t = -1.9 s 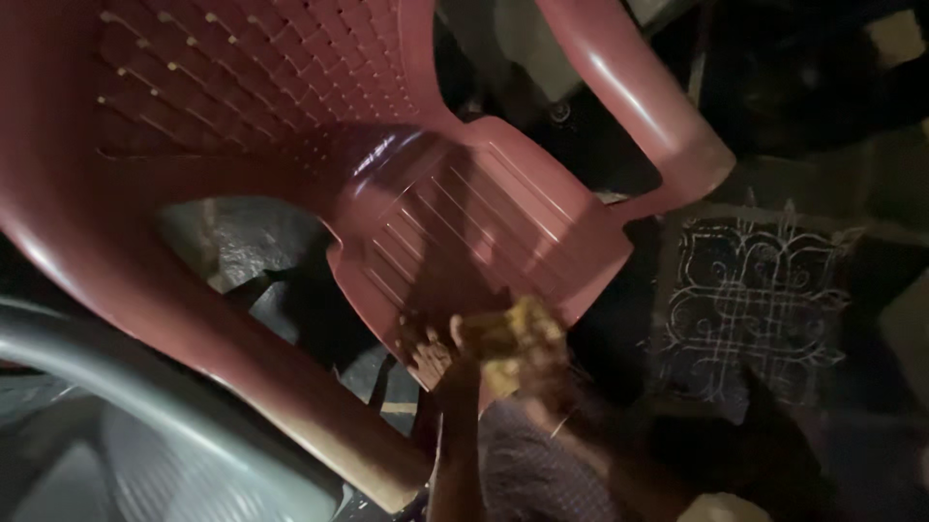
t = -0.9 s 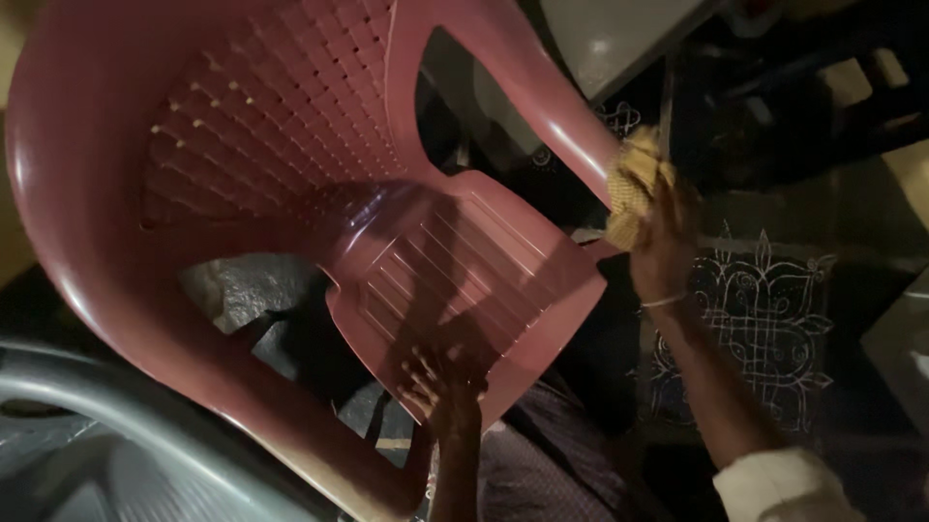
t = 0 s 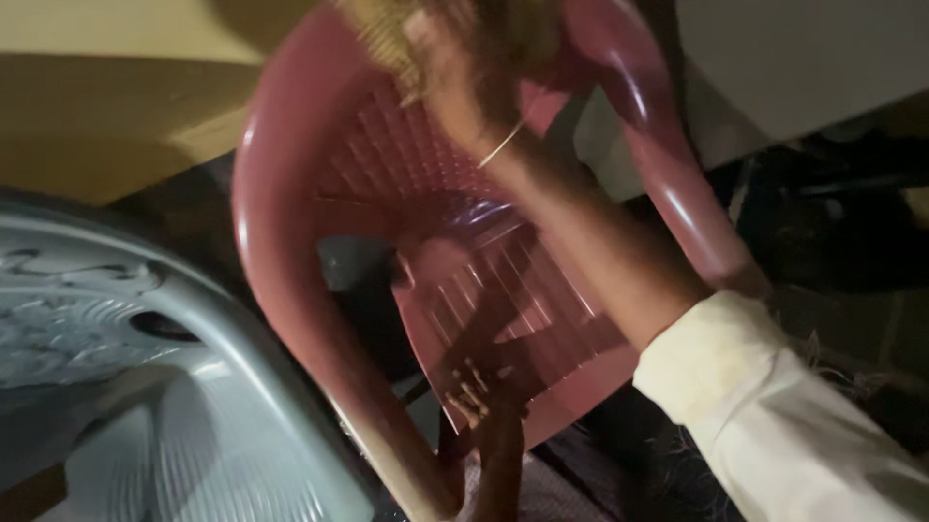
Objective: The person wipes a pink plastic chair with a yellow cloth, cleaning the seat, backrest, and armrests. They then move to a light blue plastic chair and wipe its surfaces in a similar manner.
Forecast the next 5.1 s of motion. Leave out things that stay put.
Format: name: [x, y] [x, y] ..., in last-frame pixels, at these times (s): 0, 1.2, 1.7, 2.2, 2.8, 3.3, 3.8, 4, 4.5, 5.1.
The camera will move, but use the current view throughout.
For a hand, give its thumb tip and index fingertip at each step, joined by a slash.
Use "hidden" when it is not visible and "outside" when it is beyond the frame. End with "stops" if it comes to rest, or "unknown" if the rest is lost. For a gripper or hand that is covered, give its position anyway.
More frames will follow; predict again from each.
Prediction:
yellow checked cloth: [421, 36] [568, 41] [268, 270] [413, 478] [427, 454] [444, 449] [597, 328] [517, 373] [481, 258] [512, 402]
left hand: [520, 402]/[488, 367] [495, 420]/[458, 401] [432, 464]/[361, 476] [399, 515]/[348, 500] [382, 510]/[354, 486] [435, 469]/[393, 443] [448, 456]/[398, 447] [440, 460]/[399, 446] [431, 458]/[407, 440] [463, 438]/[402, 433]
right hand: [431, 43]/[418, 11] [594, 6]/[600, 2] [278, 294]/[265, 293] [446, 499]/[411, 489] [462, 462]/[440, 430] [458, 471]/[452, 467] [585, 363]/[584, 347] [509, 411]/[494, 392] [488, 285]/[472, 275] [498, 447]/[492, 422]

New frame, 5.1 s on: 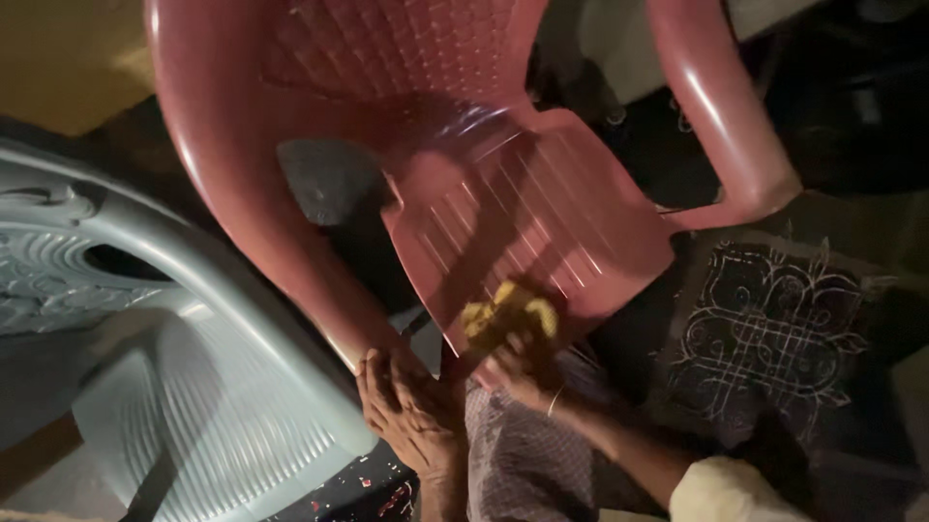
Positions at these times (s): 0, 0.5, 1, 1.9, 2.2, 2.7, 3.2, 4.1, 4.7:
yellow checked cloth: [508, 316] [627, 250] [542, 325] [722, 30] [585, 83] [261, 210] [263, 223] [266, 247] outside
left hand: [455, 350]/[392, 348] [474, 356]/[391, 344] [485, 365]/[398, 345] [442, 368]/[375, 353] [440, 367]/[380, 354] [440, 368]/[379, 357] [436, 370]/[372, 361] [430, 376]/[380, 356] [431, 372]/[371, 361]
right hand: [494, 359]/[488, 336] [619, 281]/[613, 253] [546, 326]/[544, 313] [709, 30]/outside outside [251, 265]/[228, 251] unknown

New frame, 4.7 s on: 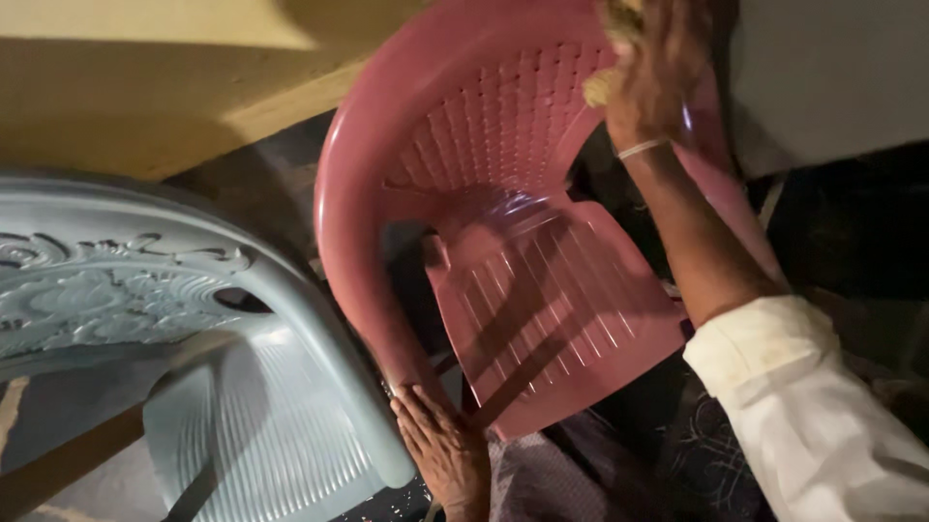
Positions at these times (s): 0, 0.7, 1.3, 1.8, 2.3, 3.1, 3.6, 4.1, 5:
yellow checked cloth: [621, 36] [421, 172] [515, 207] [514, 385] [541, 229] [626, 362] [622, 404] [572, 465] outside
left hand: [462, 408]/[413, 389] [463, 411]/[420, 388] [461, 401]/[414, 382] [463, 402]/[415, 383] [470, 400]/[416, 381] [465, 404]/[414, 376] [465, 409]/[413, 377] outside/[414, 498] outside
right hand: [620, 46]/outside [419, 201]/[416, 173] [492, 239]/[499, 208] [517, 418]/[505, 399] [542, 271]/[528, 252] [636, 386]/[628, 374] [617, 389]/[631, 394] [586, 457]/[587, 448] outside

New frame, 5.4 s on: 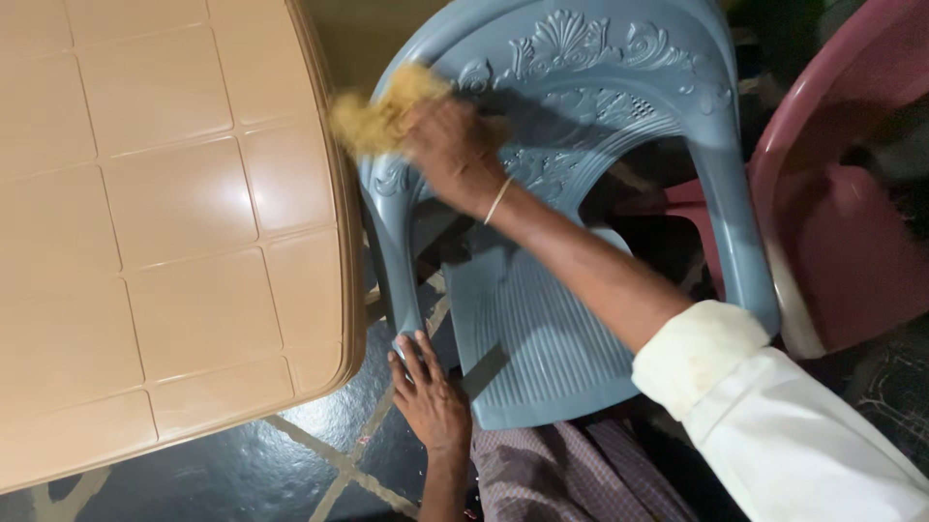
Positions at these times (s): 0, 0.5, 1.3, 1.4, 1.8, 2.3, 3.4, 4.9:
yellow checked cloth: [392, 113] [517, 19] [452, 51] [429, 71] [461, 74] [739, 91] [727, 134] [779, 337]
left hand: [436, 378]/[415, 331] [435, 373]/[404, 331] [446, 369]/[399, 333] [447, 370]/[400, 334] [439, 372]/[405, 333] [441, 366]/[406, 328] [459, 374]/[422, 321] [467, 388]/[450, 353]
right hand: [419, 145]/[409, 132] [553, 58]/[558, 19] [462, 84]/[452, 41] [438, 114]/[424, 76] [478, 118]/[476, 70] [722, 102]/[764, 80] [753, 106]/[750, 104] [778, 376]/[802, 348]

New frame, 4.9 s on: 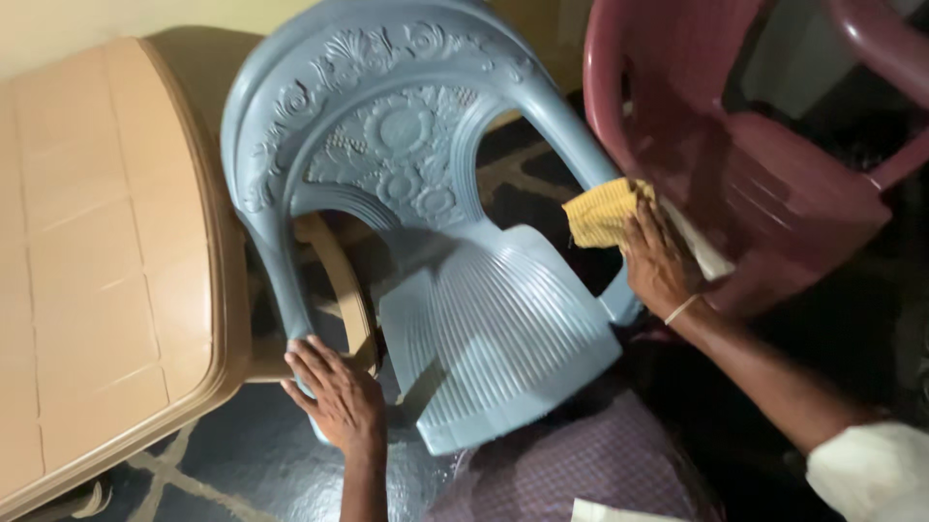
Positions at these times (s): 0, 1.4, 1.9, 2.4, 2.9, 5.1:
yellow checked cloth: [608, 212] [488, 258] [376, 314] [394, 289] [279, 354] [374, 35]
left hand: [346, 367]/[312, 334] [494, 383]/[465, 352] [497, 391]/[471, 363] [491, 379]/[464, 353] [487, 369]/[456, 339] [467, 381]/[438, 356]
right hand: [623, 248]/[630, 213] [490, 292]/[481, 273] [402, 321]/[384, 317] [401, 279]/[402, 271] [285, 403]/[260, 386] [382, 7]/outside

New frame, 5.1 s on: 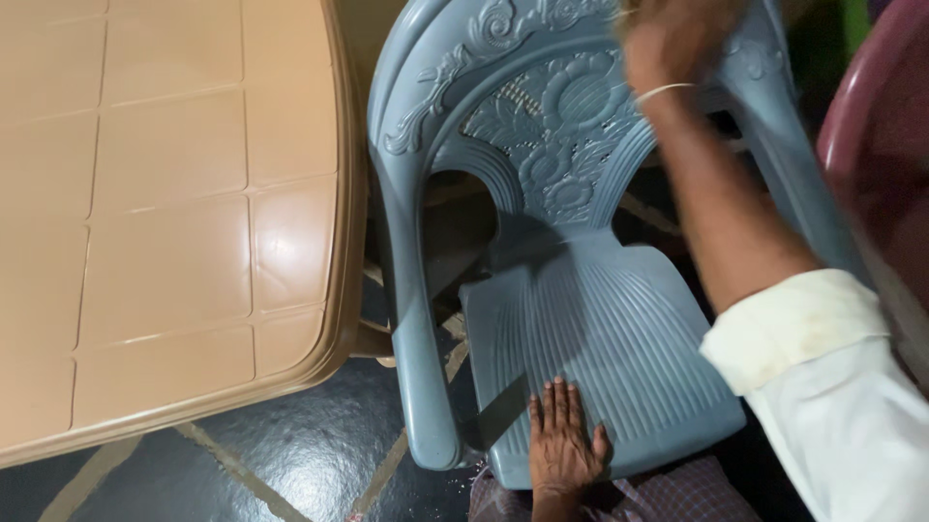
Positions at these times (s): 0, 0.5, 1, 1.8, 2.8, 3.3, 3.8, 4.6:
yellow checked cloth: [631, 17] [440, 63] [695, 36] [588, 45] [495, 108] [734, 64] [580, 25] [455, 64]
right hand: outside [432, 50]/outside [721, 9]/[741, 1] [554, 43]/outside [477, 170]/[474, 135] [667, 74]/[732, 44] [515, 77]/[549, 8] [453, 119]/[442, 63]

